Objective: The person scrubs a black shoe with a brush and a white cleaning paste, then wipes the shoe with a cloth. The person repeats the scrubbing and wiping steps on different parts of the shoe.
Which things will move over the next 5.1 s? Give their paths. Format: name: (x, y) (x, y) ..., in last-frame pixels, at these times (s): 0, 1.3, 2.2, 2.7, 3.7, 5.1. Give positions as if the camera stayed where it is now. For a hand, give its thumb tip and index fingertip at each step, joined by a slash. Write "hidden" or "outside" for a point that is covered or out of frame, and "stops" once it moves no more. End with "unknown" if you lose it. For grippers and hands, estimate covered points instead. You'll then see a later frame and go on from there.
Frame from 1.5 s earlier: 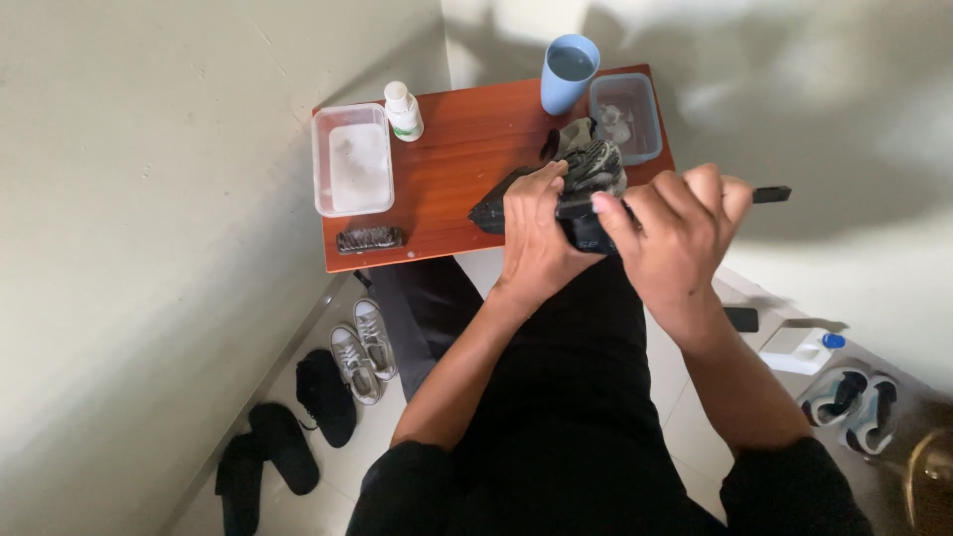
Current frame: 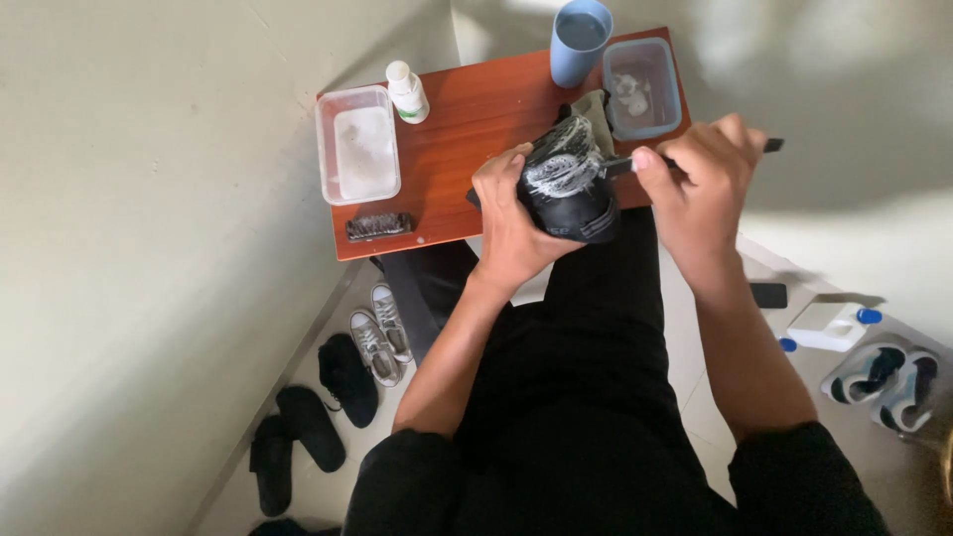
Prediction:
black shoe: (566, 182) (515, 232) (500, 229) (514, 227) (549, 202) (535, 195)
thin black long-handled brush: (677, 156) (603, 194) (588, 200) (590, 196) (644, 161) (632, 172)
left hand: (602, 222)/(522, 153) (534, 277)/(478, 199) (521, 278)/(452, 199) (533, 276)/(478, 199) (575, 238)/(518, 166) (565, 243)/(498, 157)
right hand: (633, 147)/(657, 171) (572, 179)/(594, 208) (564, 175)/(578, 216) (568, 176)/(578, 215) (613, 137)/(638, 184) (580, 169)/(608, 199)

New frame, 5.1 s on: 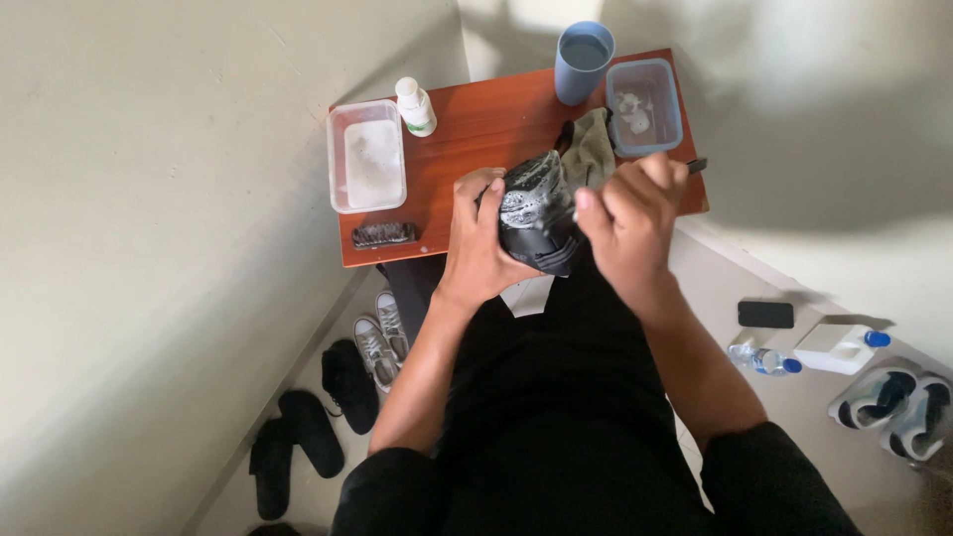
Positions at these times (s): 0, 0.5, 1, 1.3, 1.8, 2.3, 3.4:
black shoe: (536, 213) (541, 229) (545, 233) (537, 213) (535, 197) (527, 209) (514, 214)
thin black long-handled brush: (631, 194) (636, 182) (642, 174) (625, 169) (613, 173) (618, 157) (585, 191)
left hand: (564, 260)/(501, 175) (567, 271)/(515, 198) (572, 275)/(524, 204) (567, 257)/(503, 179) (564, 249)/(502, 153) (551, 262)/(501, 162) (536, 256)/(476, 175)
right hand: (581, 189)/(608, 219) (621, 156)/(630, 206) (620, 147)/(641, 198) (612, 138)/(625, 189) (597, 146)/(610, 190) (613, 127)/(620, 177) (576, 173)/(584, 207)

